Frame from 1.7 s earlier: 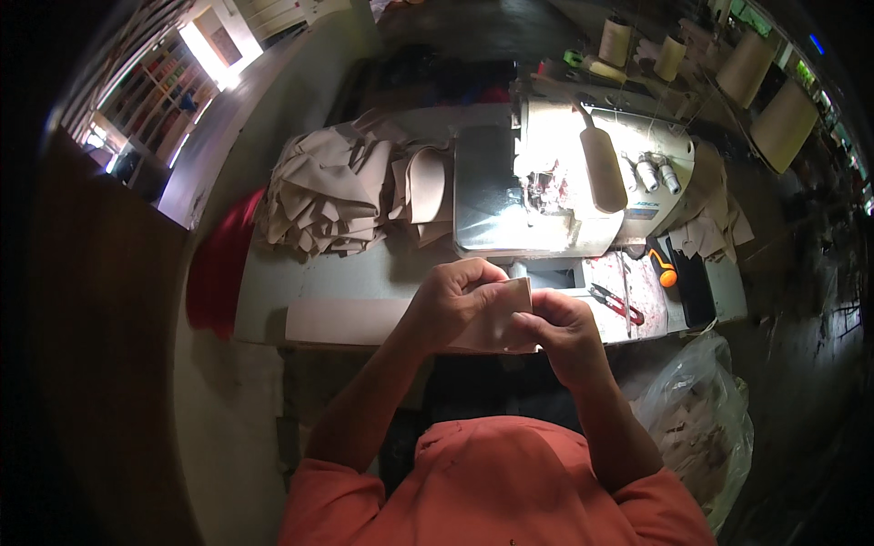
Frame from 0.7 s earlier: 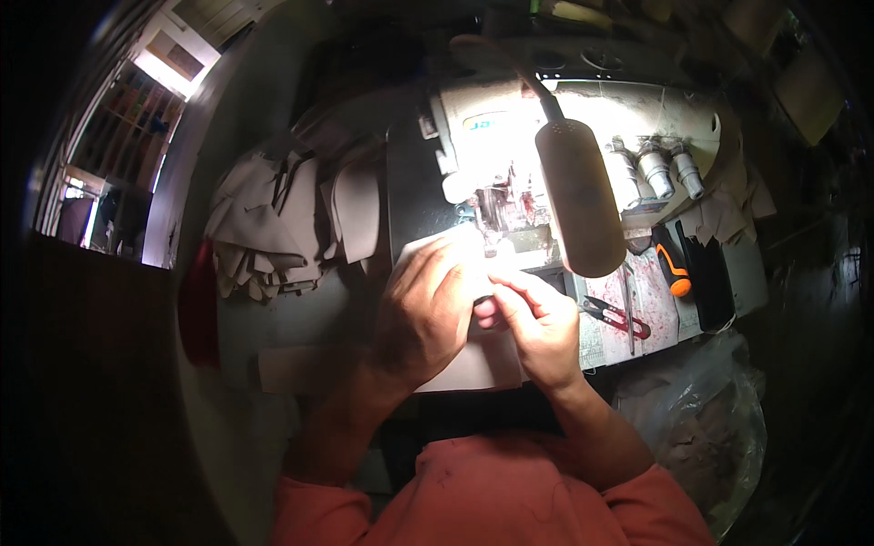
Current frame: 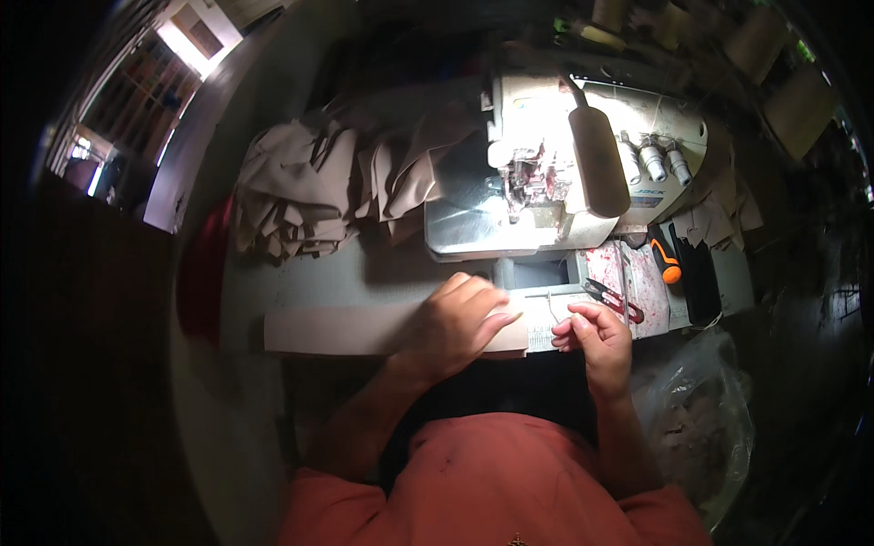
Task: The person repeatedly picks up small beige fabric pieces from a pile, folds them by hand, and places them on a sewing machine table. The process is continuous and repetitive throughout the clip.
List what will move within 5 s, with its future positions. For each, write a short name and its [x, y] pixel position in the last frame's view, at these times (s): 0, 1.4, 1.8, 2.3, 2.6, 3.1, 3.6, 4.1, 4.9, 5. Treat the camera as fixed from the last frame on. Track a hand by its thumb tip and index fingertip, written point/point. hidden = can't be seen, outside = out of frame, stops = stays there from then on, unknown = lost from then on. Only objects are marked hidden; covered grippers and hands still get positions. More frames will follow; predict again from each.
beige fabric strip: [386, 330] [490, 313] [478, 326] [504, 267] [492, 252] [437, 150] [396, 168] stops
beige fabric strip: hidden [431, 315] [431, 315] [431, 315] [431, 315] [431, 315] [431, 315] [395, 348] [469, 337] [478, 341]
left hand: [508, 314]/[498, 300] [511, 370]/[470, 279] [486, 289]/[481, 291] [498, 250]/[508, 236] [487, 223]/[490, 209] [460, 201]/[457, 184] [509, 310]/[498, 294] [488, 305]/[487, 290] [515, 370]/[482, 291] [503, 358]/[477, 274]
right hand: [579, 319]/[569, 308] [500, 332]/[488, 328] [506, 335]/[495, 328] [515, 285]/[508, 276] [513, 269]/[502, 256] [548, 285]/[536, 271] [579, 325]/[566, 312] [502, 316]/[515, 306] [505, 328]/[493, 327] [509, 332]/[496, 327]

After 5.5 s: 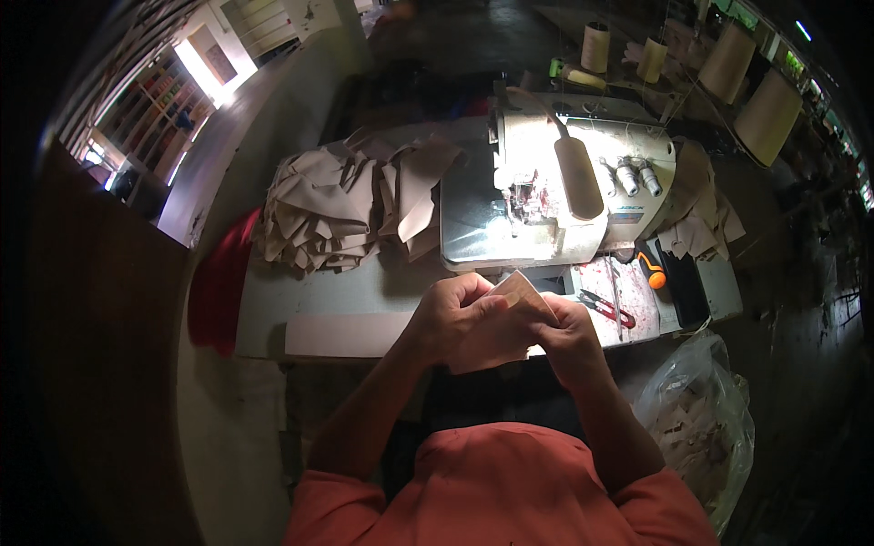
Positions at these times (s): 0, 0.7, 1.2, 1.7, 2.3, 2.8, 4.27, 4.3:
beige fabric strip: [500, 325] [487, 322] [494, 268] [501, 249] [448, 179] [425, 187] stops
beige fabric strip: [382, 334] [382, 334] [382, 334] [382, 334] [382, 334] [382, 334] [480, 335] [482, 335]
left hand: [499, 303]/[496, 298] [482, 293]/[490, 289] [502, 238]/[496, 234] [496, 237]/[500, 228] [468, 221]/[472, 199] [513, 310]/[504, 306] [498, 310]/[499, 288] [498, 304]/[506, 295]
right hand: [523, 324]/[513, 309] [511, 313]/[512, 304] [513, 276]/[504, 279] [513, 276]/[506, 262] [554, 295]/[543, 286] [576, 322]/[566, 314] [507, 331]/[497, 328] [507, 332]/[497, 328]

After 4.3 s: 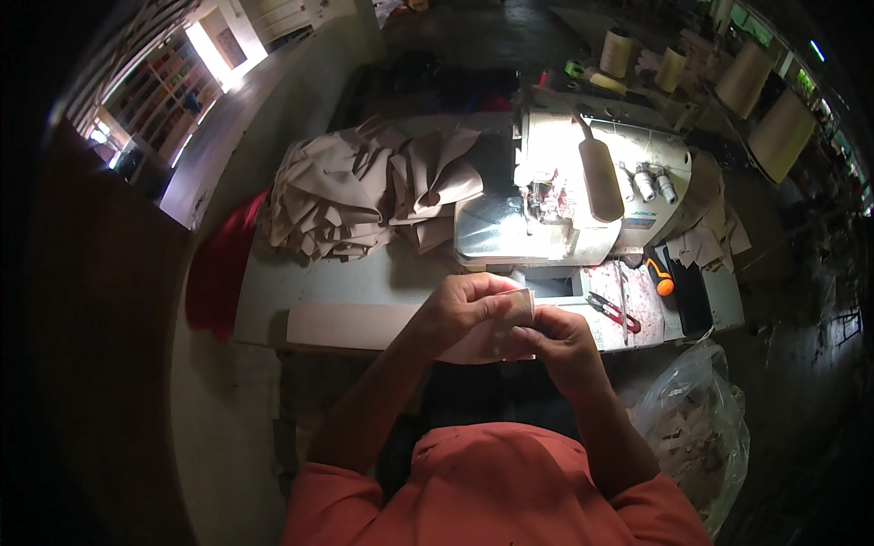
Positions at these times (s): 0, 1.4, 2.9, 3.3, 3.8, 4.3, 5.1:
beige fabric strip: [492, 332] [465, 176] [443, 181] [443, 181] [443, 181] [443, 181] hidden
beige fabric strip: [385, 325] [385, 325] [396, 320] [510, 314] [496, 328] [518, 266] [471, 176]
left hand: [510, 301]/[518, 293] [479, 224]/[486, 203] [267, 308]/[285, 284] [519, 358]/[496, 292] [502, 300]/[501, 296] [509, 255]/[515, 242] [483, 223]/[484, 207]
right hand: [517, 330]/[508, 325] [562, 293]/[551, 284] [546, 305]/[536, 304] [522, 318]/[511, 316] [517, 336]/[508, 326] [525, 285]/[526, 275] [552, 291]/[542, 281]

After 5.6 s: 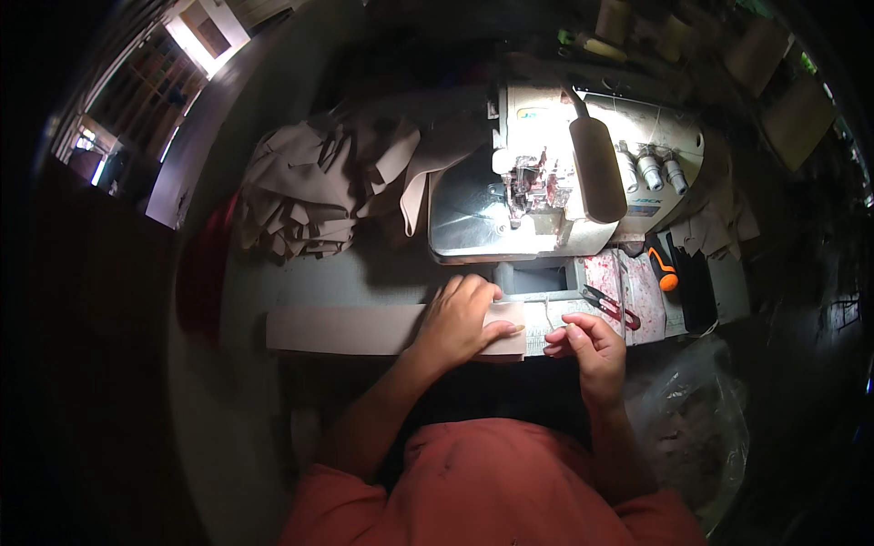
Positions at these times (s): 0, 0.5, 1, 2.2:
beige fabric strip: [393, 330] [418, 334] [367, 323] [474, 340]
left hand: [506, 310]/[493, 309] [495, 317]/[497, 303] [254, 303]/[256, 277] [486, 311]/[484, 300]
right hand: [573, 330]/[562, 320] [502, 329]/[509, 320] [489, 320]/[484, 330] [508, 335]/[498, 326]

